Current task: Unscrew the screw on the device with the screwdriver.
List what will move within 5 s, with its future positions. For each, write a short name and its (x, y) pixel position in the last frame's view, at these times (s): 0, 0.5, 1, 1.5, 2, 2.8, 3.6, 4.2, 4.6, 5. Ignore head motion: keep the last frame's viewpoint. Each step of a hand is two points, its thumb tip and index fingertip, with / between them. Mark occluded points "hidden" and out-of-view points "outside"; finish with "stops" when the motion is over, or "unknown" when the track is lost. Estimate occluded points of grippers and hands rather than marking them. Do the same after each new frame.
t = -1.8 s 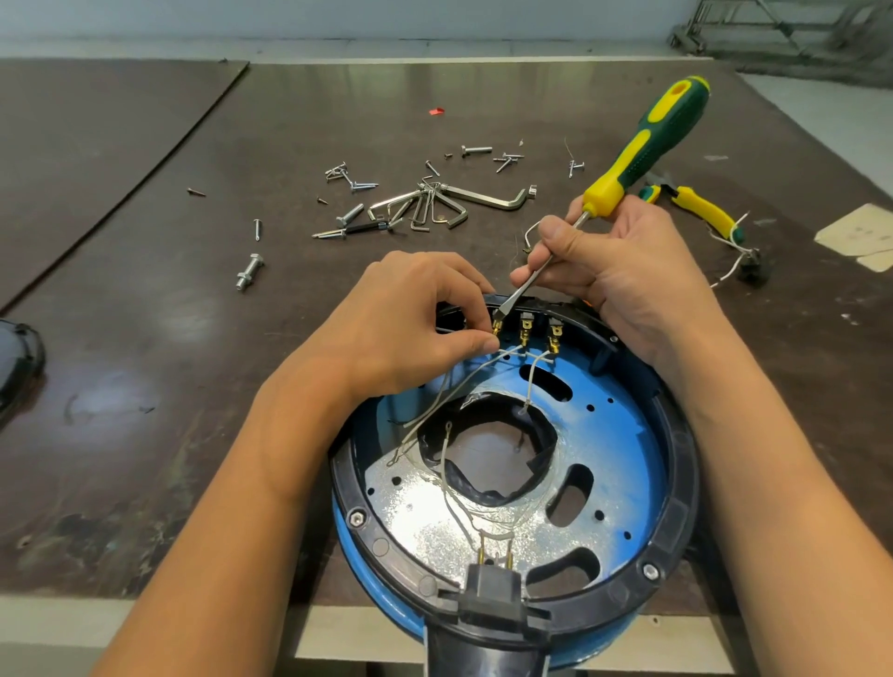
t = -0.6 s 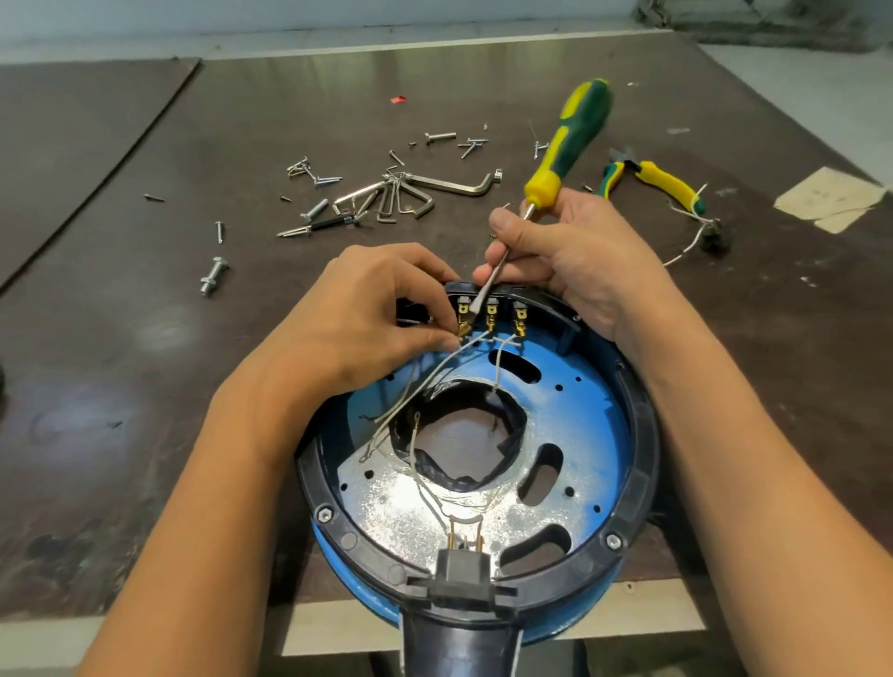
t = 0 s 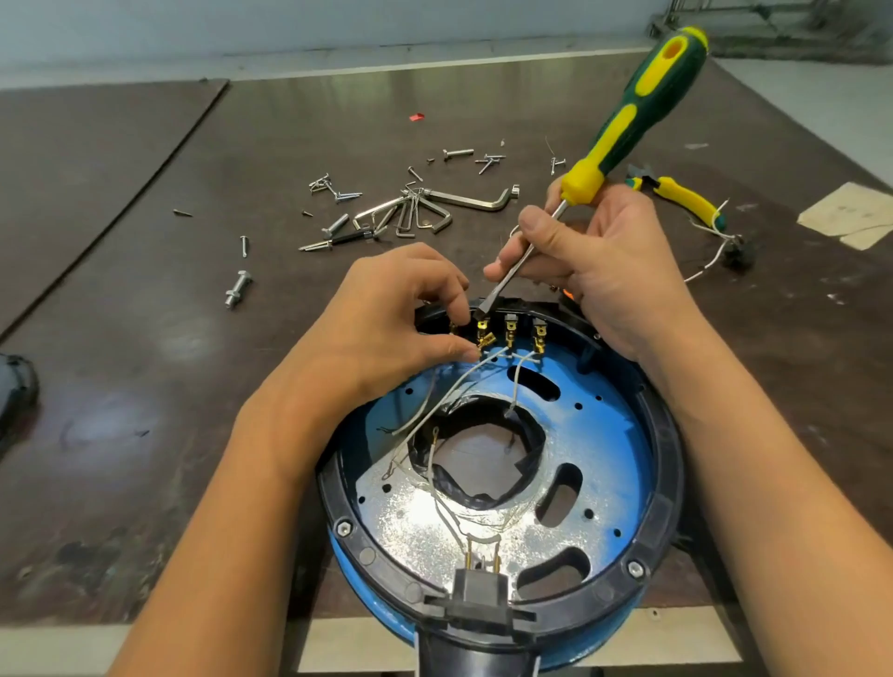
green and yellow screwdriver: (585, 180) (570, 193) (539, 220) (554, 233) (545, 245) (561, 245) (610, 234) (561, 248) (569, 204) (573, 204)
round blue and black appliance base: (500, 480) (501, 478) (508, 482) (503, 503) (511, 522) (511, 519) (508, 507) stops
white wire with brass connectors: hidden (457, 345) (465, 343) (463, 354) (468, 375) (471, 372) stops
left hand: (482, 360)/(468, 326) (462, 352)/(445, 339) (468, 347)/(452, 344) (464, 354)/(448, 356) (469, 373)/(454, 375) (473, 371)/(459, 370) stops
right hand: (524, 218)/(552, 207) (499, 237)/(532, 214) (467, 266)/(499, 235) (480, 277)/(512, 274) (465, 295)/(491, 307) (490, 297)/(509, 300) (460, 306)/(508, 269) (474, 287)/(503, 289) (490, 264)/(515, 263) (496, 258)/(520, 252)

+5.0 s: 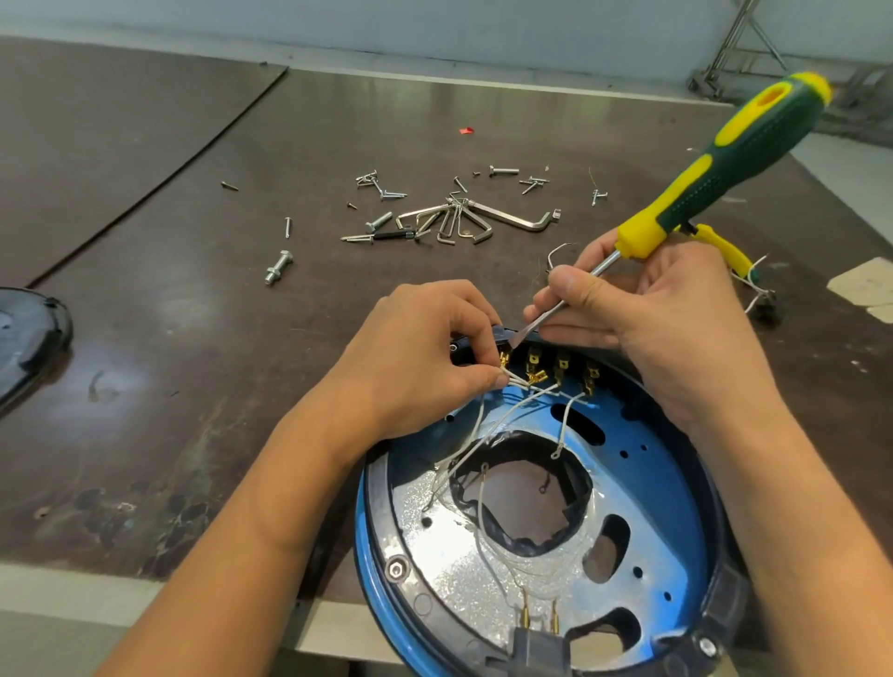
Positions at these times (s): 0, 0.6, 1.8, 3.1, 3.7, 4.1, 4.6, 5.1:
green and yellow screwdriver: (642, 235) (628, 253) (650, 242) (607, 253) (648, 240) (649, 236) (644, 233) (653, 236)
right hand: (556, 274)/(581, 272) (543, 291)/(560, 290) (560, 270)/(582, 277) (544, 292)/(556, 292) (570, 269)/(580, 273) (571, 269)/(581, 274) (565, 272)/(574, 277) (576, 267)/(585, 277)

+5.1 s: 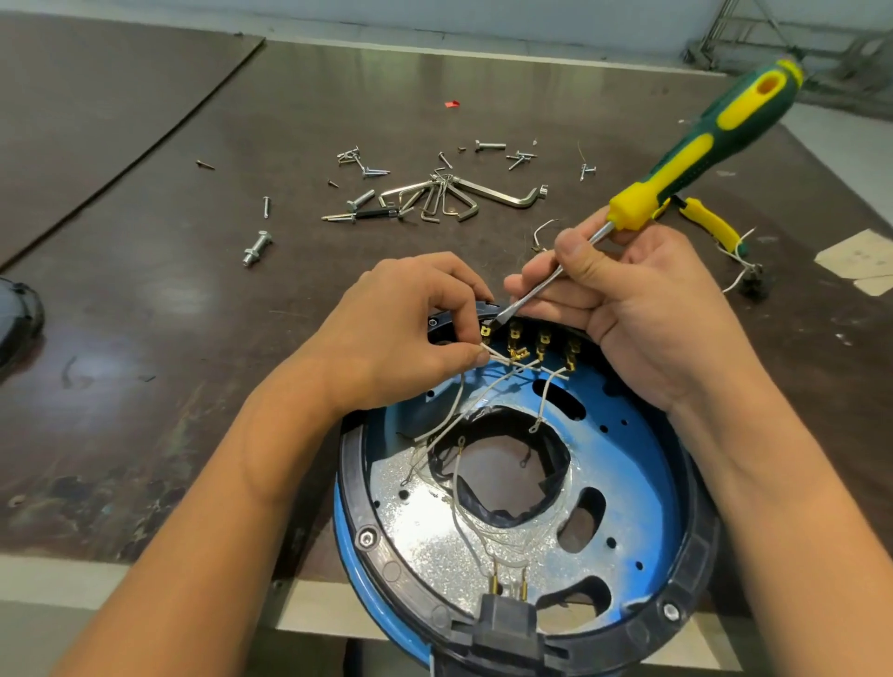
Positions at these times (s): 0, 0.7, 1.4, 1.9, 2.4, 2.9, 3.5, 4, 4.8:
green and yellow screwdriver: (633, 207) (612, 229) (622, 251) (638, 241) (668, 276) (671, 268) (672, 264) (662, 235) (663, 243)
white wire with brass connectors: (495, 355) (419, 241) (418, 274) hidden hidden hidden hidden hidden hidden
white wire with brass connectors: hidden (448, 347) (448, 347) (504, 361) stops
left hand: (492, 356)/(473, 355) (419, 252)/(413, 246) (427, 270)/(417, 277) (499, 356)/(505, 350) (492, 354)/(513, 354) (488, 350)/(519, 355) (486, 351)/(516, 356) (484, 350)/(516, 357) (488, 356)/(510, 353)
right hand: (556, 242)/(564, 252) (529, 273)/(542, 278) (532, 287)/(541, 288) (549, 277)/(558, 287) (568, 299)/(582, 303) (562, 301)/(580, 306) (568, 301)/(580, 305) (575, 274)/(581, 283) (572, 278)/(580, 288)

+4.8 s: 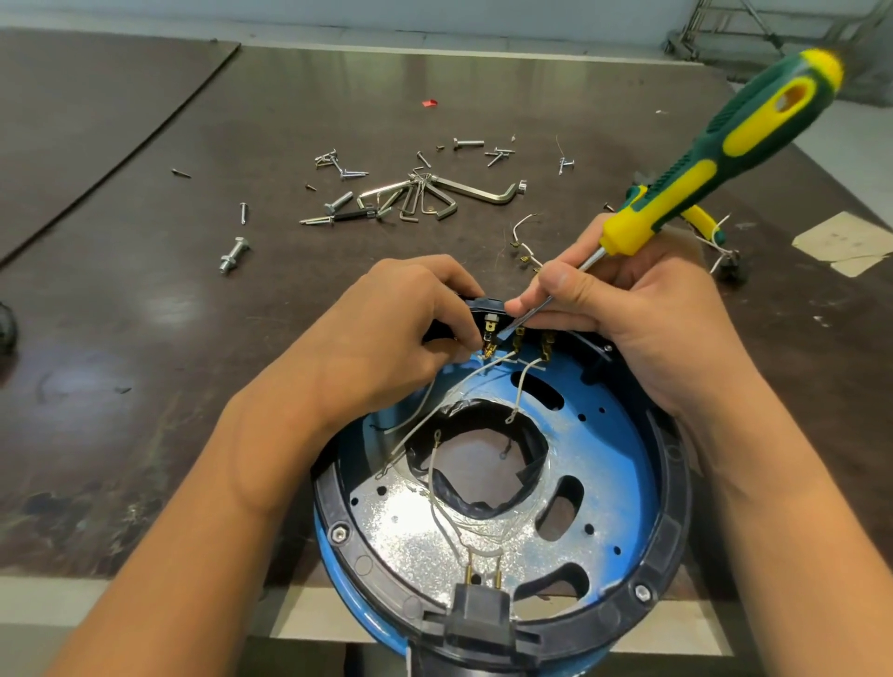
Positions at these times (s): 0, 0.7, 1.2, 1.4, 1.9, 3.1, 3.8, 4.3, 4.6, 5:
green and yellow screwdriver: (628, 232) (605, 281) (589, 300) (574, 305) (575, 277) (566, 320) (586, 277) (577, 274) (637, 253) (691, 234)
white wire with brass connectors: (483, 357) (461, 348) (462, 348) (462, 347) (462, 347) (464, 347) (464, 347) (465, 351) (475, 347) (420, 281)
left hand: (463, 352)/(485, 349) (460, 342)/(452, 338) (453, 341)/(451, 339) (454, 340)/(454, 339) (458, 341)/(455, 338) (458, 338)/(457, 342) (457, 342)/(454, 346) (457, 345)/(457, 351) (464, 343)/(464, 351) (418, 285)/(414, 281)
right hand: (541, 271)/(550, 280) (505, 312)/(519, 302) (494, 322)/(519, 321) (482, 329)/(513, 330) (475, 308)/(514, 312) (464, 325)/(481, 332) (479, 306)/(514, 313) (478, 313)/(510, 316) (504, 302)/(508, 315) (562, 243)/(568, 249)

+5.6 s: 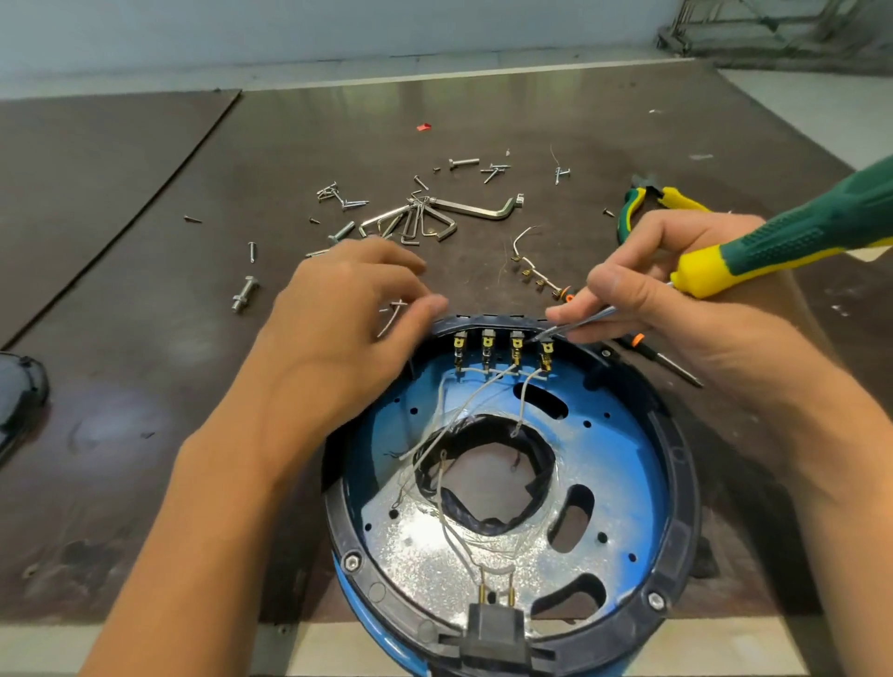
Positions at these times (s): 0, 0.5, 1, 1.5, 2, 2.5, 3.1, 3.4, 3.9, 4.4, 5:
green and yellow screwdriver: (703, 271) (665, 303) (638, 296) (654, 254) (646, 288) (651, 256) (647, 264) (715, 245) (743, 242) (707, 269) (724, 299)
round blue and black appliance base: (511, 498) (520, 486) (518, 474) (519, 474) (518, 475) (518, 474) (518, 475) (519, 475) (514, 477) (514, 477) (525, 460)
white wire with brass connectors: (392, 315) (371, 315) stops
long white wire with brass connector: (458, 412) (506, 372) (506, 363) (507, 363) (507, 362) (508, 363) (509, 370) (511, 346) (367, 231) (402, 314) (371, 360)
left hand: (443, 298)/(437, 308) (512, 369)/(510, 370) (507, 361)/(503, 364) (507, 360)/(501, 366) (507, 358)/(501, 366) (505, 360)/(499, 366) (511, 371)/(508, 380) (511, 347)/(508, 358) (391, 220)/(392, 227) (452, 302)/(448, 290) (550, 352)/(538, 338)
right hand: (596, 271)/(610, 286) (566, 289)/(565, 319) (539, 265)/(556, 320) (560, 219)/(563, 298) (553, 253)/(562, 315) (563, 218)/(568, 293) (562, 223)/(563, 300) (636, 178)/(612, 276) (661, 186)/(630, 283) (622, 239)/(600, 315) (652, 263)/(622, 316)

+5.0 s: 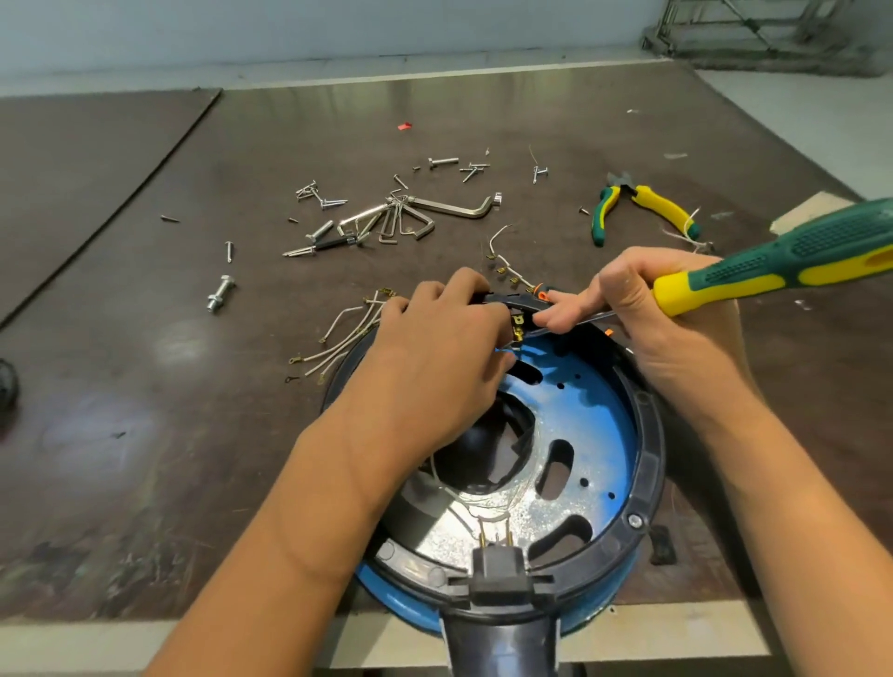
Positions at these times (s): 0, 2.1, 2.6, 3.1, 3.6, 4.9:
green and yellow screwdriver: (677, 293) (658, 337) (680, 308) (675, 328) (682, 302) (669, 259)
round blue and black appliance base: (491, 454) (474, 484) (476, 484) (477, 484) (480, 479) (485, 468)
left hand: (516, 347)/(505, 333) (504, 371)/(506, 370) (501, 371)/(506, 371) (502, 369)/(509, 368) (500, 365)/(508, 365) (496, 367)/(506, 360)
right hand: (607, 259)/(583, 311) (575, 286)/(575, 339) (591, 272)/(583, 317) (577, 304)/(540, 323) (583, 265)/(583, 315) (576, 255)/(588, 292)

